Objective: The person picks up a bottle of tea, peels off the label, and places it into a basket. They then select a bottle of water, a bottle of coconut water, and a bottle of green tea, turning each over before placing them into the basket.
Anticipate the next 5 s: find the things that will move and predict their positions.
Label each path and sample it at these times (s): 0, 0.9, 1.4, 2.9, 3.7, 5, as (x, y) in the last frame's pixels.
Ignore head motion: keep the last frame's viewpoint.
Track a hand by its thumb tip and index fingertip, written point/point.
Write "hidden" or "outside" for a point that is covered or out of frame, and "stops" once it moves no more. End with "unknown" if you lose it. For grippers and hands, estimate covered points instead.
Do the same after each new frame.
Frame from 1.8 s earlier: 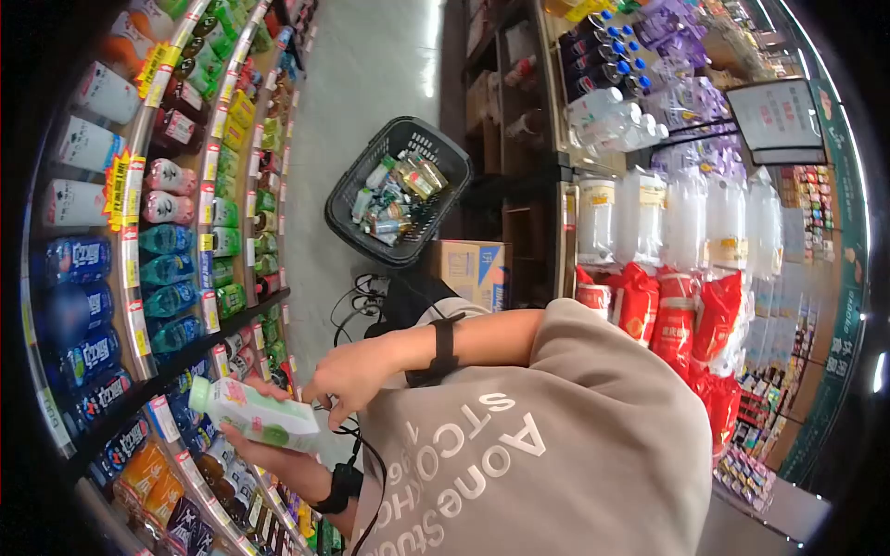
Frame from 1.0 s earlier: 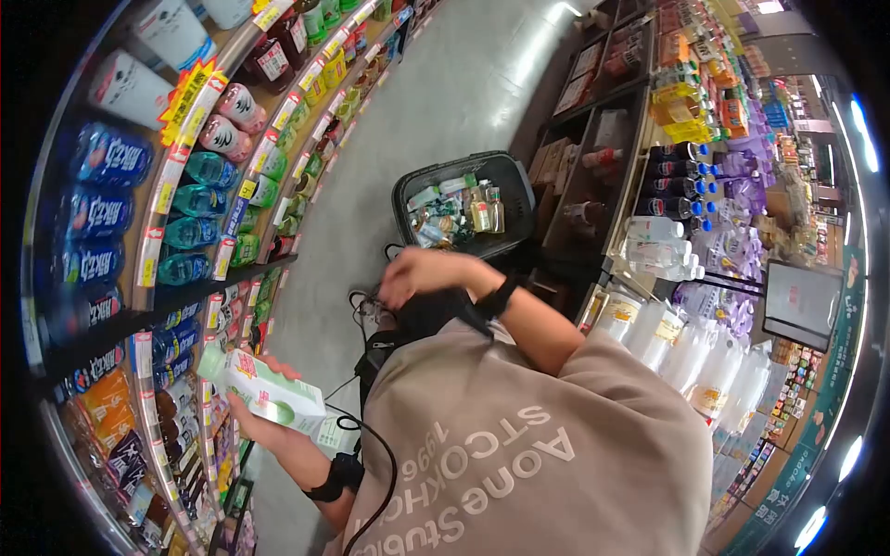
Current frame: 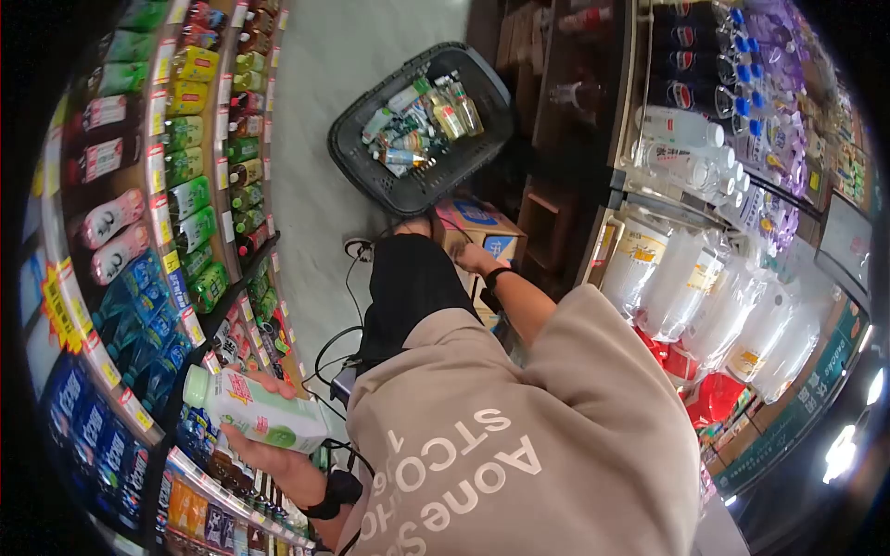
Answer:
white coconut water bottle with green cap: (257, 409) (297, 406) (283, 428) (250, 545) outside outside
left hand: (217, 428)/(233, 362) (265, 408)/(283, 359) (252, 436)/(265, 384) (235, 553)/(217, 529) outside outside
right hand: (457, 260)/(464, 260) (424, 303)/(435, 287) (471, 291)/(478, 282) (227, 434)/(214, 415) outside outside

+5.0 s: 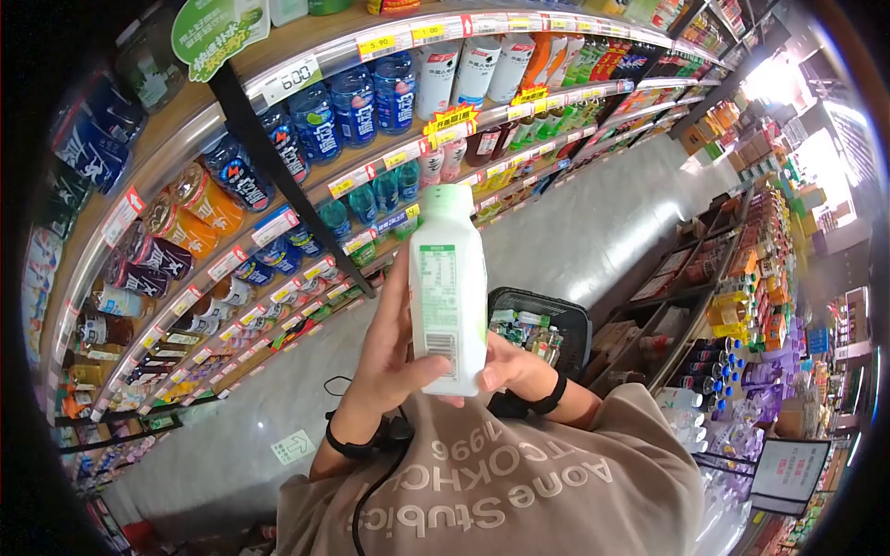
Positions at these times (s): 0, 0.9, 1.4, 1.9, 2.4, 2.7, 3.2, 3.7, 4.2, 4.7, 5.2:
white coconut water bottle with green cap: (448, 292) (426, 376) (387, 387) (378, 368) (369, 367) (387, 367) (414, 377) (439, 368) (420, 362) (411, 352) (380, 304)
left hand: (450, 362)/(404, 242) (398, 480)/(385, 314) (391, 491)/(362, 331) (395, 449)/(339, 316) (387, 455)/(327, 319) (401, 450)/(341, 316) (418, 457)/(360, 323) (432, 450)/(381, 315) (419, 454)/(382, 316) (412, 441)/(364, 306) (385, 366)/(363, 277)
right hand: (483, 380)/(413, 337) (442, 457)/(384, 381) (420, 462)/(370, 383) (412, 443)/(364, 370) (412, 444)/(360, 378) (426, 445)/(367, 379) (450, 456)/(382, 386) (470, 449)/(404, 375) (455, 445)/(390, 371) (444, 432)/(386, 366) (386, 377)/(397, 314)

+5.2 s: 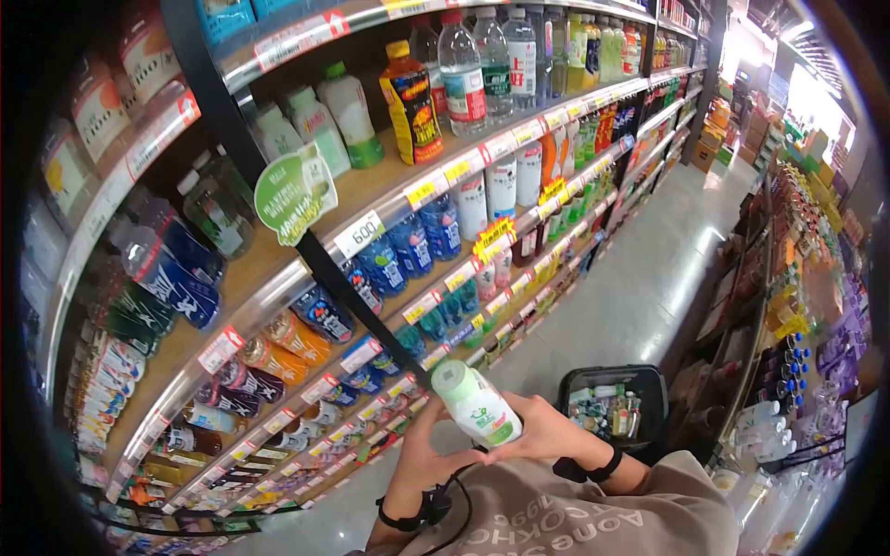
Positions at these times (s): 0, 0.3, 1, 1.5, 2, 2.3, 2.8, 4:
white coconut water bottle with green cap: (476, 404) (471, 362) (356, 125) (327, 135) (326, 137) stops
left hand: (486, 451)/(457, 387) (485, 398)/(448, 347) (423, 380)/(390, 348) (405, 452)/(389, 436) (385, 475)/(367, 460) (392, 485)/(382, 474) (441, 429)/(445, 414) (541, 380)/(536, 384)
right hand: (487, 462)/(487, 411) (480, 406)/(472, 343) (365, 173)/(371, 106) (340, 176)/(352, 148) (339, 171)/(350, 149) (346, 172)/(363, 143) (622, 383)/(628, 379) (580, 397)/(583, 404)

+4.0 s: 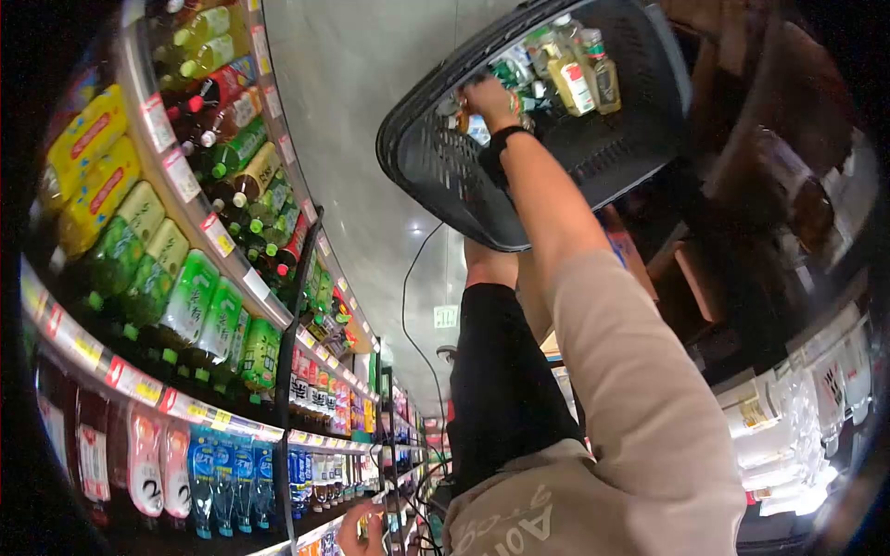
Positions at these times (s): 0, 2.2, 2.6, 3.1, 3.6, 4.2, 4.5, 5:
left hand: (375, 515)/(375, 506) (379, 550)/(370, 545) outside outside stops
right hand: (456, 89)/(473, 86) outside outside outside outside outside outside outside

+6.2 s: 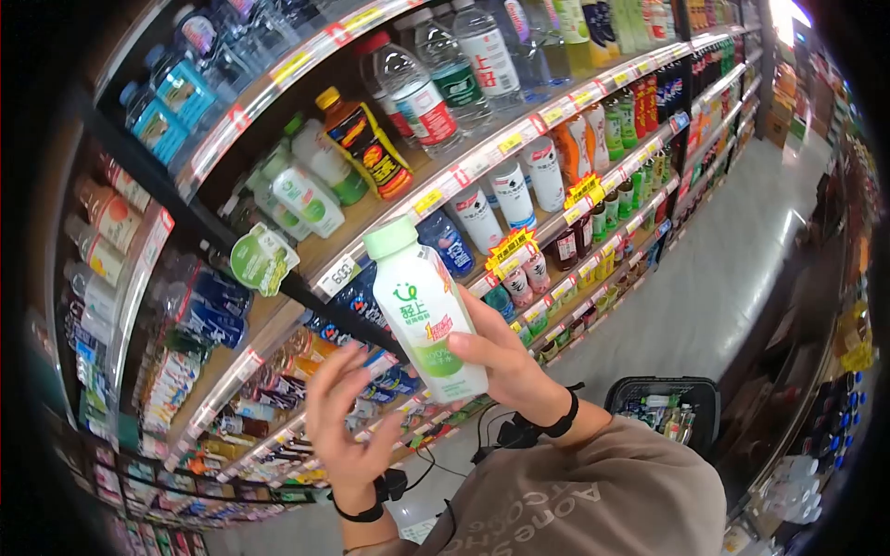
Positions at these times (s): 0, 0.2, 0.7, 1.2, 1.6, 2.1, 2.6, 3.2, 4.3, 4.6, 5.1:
white coconut water bottle with green cap: (426, 311) (408, 334) (359, 365) (354, 375) (359, 386) (361, 374) (382, 367) (385, 389) (395, 382) (388, 385) (371, 395)
left hand: (403, 410)/(362, 370) (464, 428)/(394, 379) (420, 432)/(332, 384) (376, 443)/(324, 374) (383, 443)/(333, 383) (340, 419)/(362, 373) (353, 410)/(387, 359) (367, 427)/(376, 386) (395, 425)/(373, 375) (389, 425)/(364, 381) (374, 432)/(349, 392)
right hand: (448, 340)/(419, 288) (424, 373)/(404, 306) (406, 438)/(372, 326) (386, 428)/(354, 337) (369, 414)/(351, 331) (381, 404)/(359, 318) (407, 394)/(385, 303) (428, 402)/(399, 336) (429, 393)/(414, 334) (420, 396)/(403, 340) (402, 390)/(383, 354)

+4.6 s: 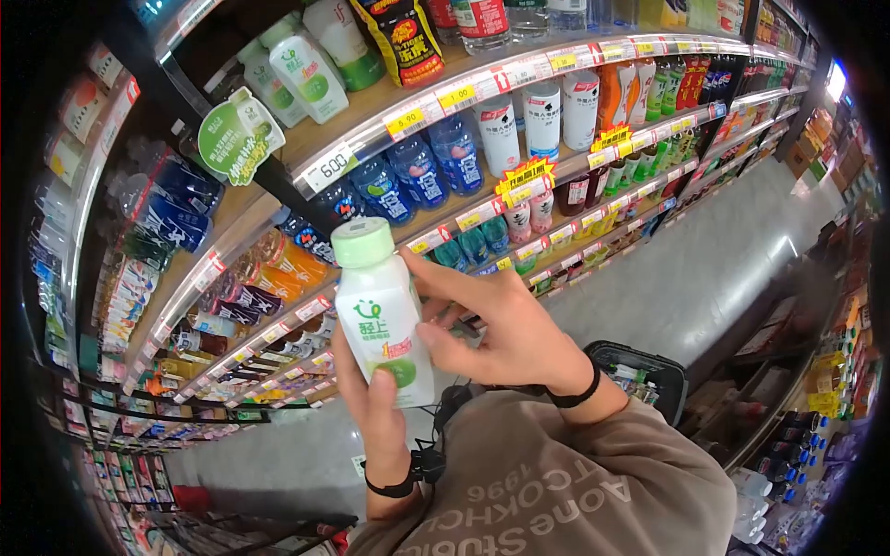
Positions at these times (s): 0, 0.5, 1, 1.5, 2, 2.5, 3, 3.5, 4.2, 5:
white coconut water bottle with green cap: (381, 313) (356, 324) (367, 321) (363, 321) (346, 328) (338, 321) (339, 312) (333, 308) (185, 200) (224, 127)
left hand: (377, 369)/(347, 302) (357, 376)/(324, 315) (391, 381)/(317, 315) (396, 378)/(308, 317) (373, 385)/(295, 325) (364, 378)/(297, 319) (359, 368)/(297, 311) (346, 357)/(300, 306) (201, 206)/(177, 206) (225, 167)/(223, 152)
right hand: (425, 333)/(412, 254) (400, 322)/(381, 270) (423, 314)/(399, 278) (412, 310)/(394, 287) (393, 321)/(375, 298) (386, 316)/(370, 294) (383, 317)/(371, 289) (379, 308)/(364, 284) (378, 305)/(364, 293) (379, 329)/(354, 316)

